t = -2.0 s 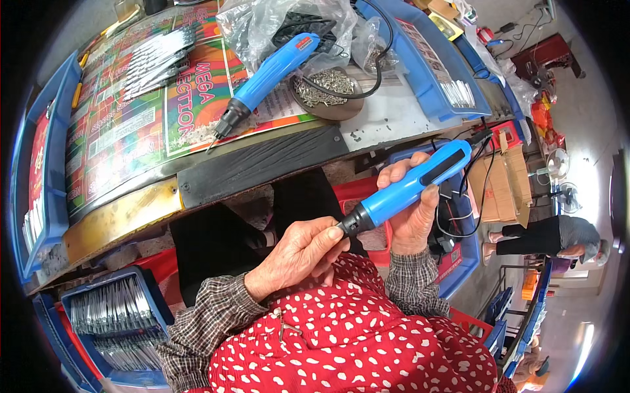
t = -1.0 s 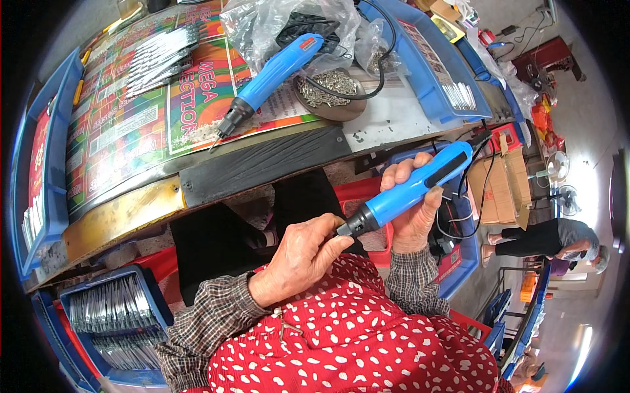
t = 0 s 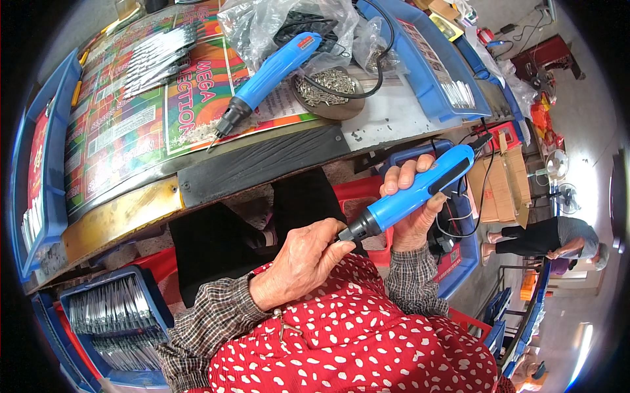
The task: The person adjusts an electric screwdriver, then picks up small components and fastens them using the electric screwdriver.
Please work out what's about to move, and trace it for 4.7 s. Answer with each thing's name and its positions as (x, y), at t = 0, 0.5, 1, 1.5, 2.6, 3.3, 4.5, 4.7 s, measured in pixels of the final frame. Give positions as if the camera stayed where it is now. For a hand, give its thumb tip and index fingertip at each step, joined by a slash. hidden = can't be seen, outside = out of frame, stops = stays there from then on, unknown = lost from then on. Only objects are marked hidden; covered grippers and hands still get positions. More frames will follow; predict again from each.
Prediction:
left hand: (353, 247)/(341, 236) (353, 244)/(344, 238) (353, 243)/(343, 235) (349, 236)/(341, 235) (344, 229)/(338, 245) stops

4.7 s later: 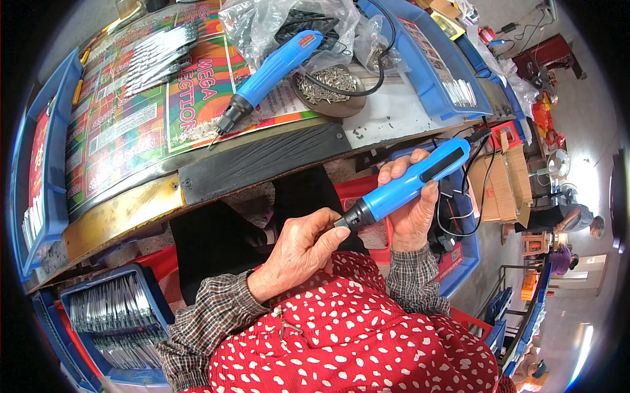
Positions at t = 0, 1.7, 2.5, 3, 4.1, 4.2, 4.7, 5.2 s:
blue electric screwdriver with black lever: (405, 187) (407, 186) (403, 187) (403, 188) (407, 184) (405, 182) (401, 180) (396, 177)
left hand: (344, 226)/(341, 236) (347, 226)/(341, 240) (345, 226)/(339, 243) (344, 227)/(339, 244) (313, 214)/(310, 198) (274, 181)/(271, 169) (240, 123)/(227, 103) (243, 123)/(226, 109)

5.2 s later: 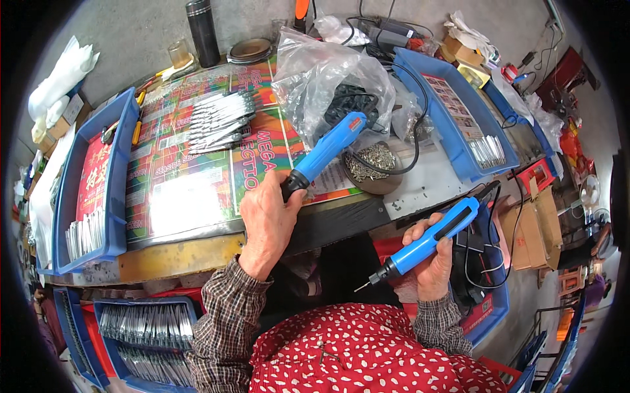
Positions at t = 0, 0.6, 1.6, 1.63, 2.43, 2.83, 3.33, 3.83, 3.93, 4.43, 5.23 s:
blue electric screwdriver with black lever: (426, 243) (420, 228) (416, 220) (417, 220) (414, 219) (413, 219) (412, 219) (412, 219) (411, 217) (427, 227) (445, 246)
left hand: (299, 193)/(285, 180) (302, 199)/(283, 188) (304, 209)/(286, 198) (304, 209)/(286, 198) (300, 210)/(281, 202) (297, 211)/(279, 202) (297, 211)/(280, 201) (291, 208)/(275, 199) (289, 206)/(275, 197) (285, 205)/(276, 197) (389, 297)/(374, 273)
right hand: (444, 242)/(433, 219) (437, 226)/(425, 207) (432, 216)/(420, 199) (432, 216)/(420, 199) (426, 218)/(417, 200) unknown

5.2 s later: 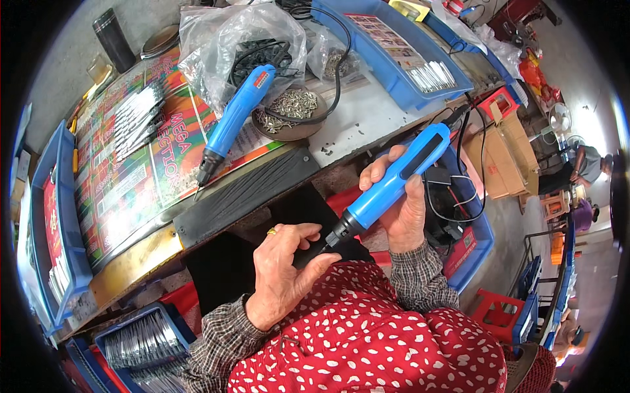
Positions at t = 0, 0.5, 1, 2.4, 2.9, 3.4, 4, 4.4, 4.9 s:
left hand: (339, 257)/(316, 231) (343, 253)/(328, 236) (345, 252)/(333, 237) (345, 254)/(334, 240) (346, 253)/(333, 242) (343, 253)/(331, 243) (342, 248)/(332, 247) (342, 249)/(336, 256) (345, 258)/(331, 242)
right hand: (418, 180)/(392, 153) (420, 191)/(396, 158) (422, 193)/(404, 160) unknown

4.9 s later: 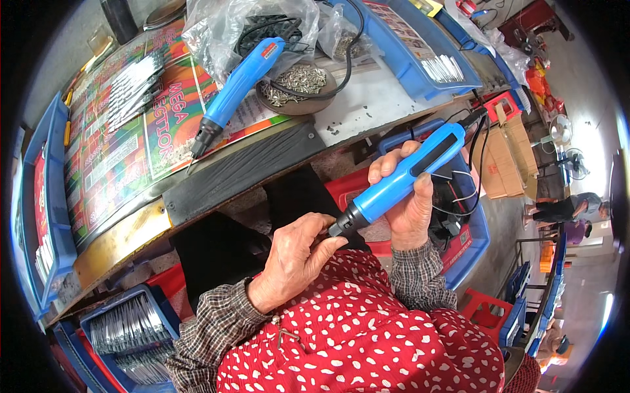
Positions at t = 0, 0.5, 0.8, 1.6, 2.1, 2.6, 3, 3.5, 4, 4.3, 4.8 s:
left hand: (346, 245)/(332, 227) (344, 241)/(334, 232) (341, 241)/(334, 234) (343, 240)/(334, 232) (343, 236)/(337, 240) (342, 239)/(334, 235) (343, 243)/(332, 230) (341, 234)/(337, 243) stops

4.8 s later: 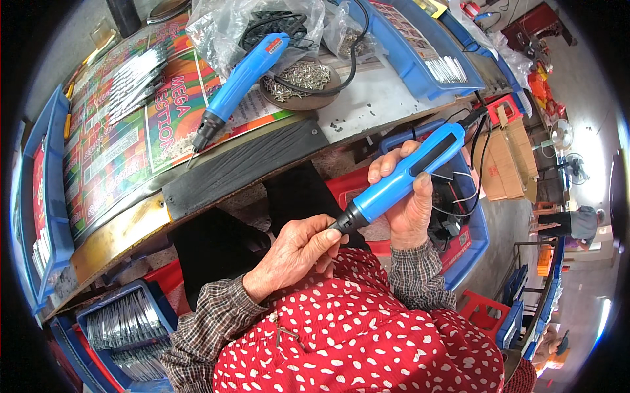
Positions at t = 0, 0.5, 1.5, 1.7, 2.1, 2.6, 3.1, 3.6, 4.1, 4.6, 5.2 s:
blue electric screwdriver with black lever: (399, 181) (405, 169) (430, 151) (421, 159) (413, 168) (407, 169) (405, 171) (404, 174) stops
left hand: (340, 230)/(341, 244) (324, 215)/(330, 222) (286, 189)/(297, 180) (318, 218)/(325, 199) (342, 230)/(334, 210) (344, 229)/(334, 212) (346, 230)/(336, 217) (344, 232)/(337, 220) (344, 231)/(339, 225) (347, 230)/(339, 223) (345, 230)/(339, 228)
right hand: (423, 180)/(405, 148) (432, 162)/(411, 138) (443, 140)/(428, 129) (436, 148)/(426, 133) (435, 162)/(422, 140) (428, 166)/(413, 142) (430, 167)/(411, 143) (431, 173)/(410, 144) stops

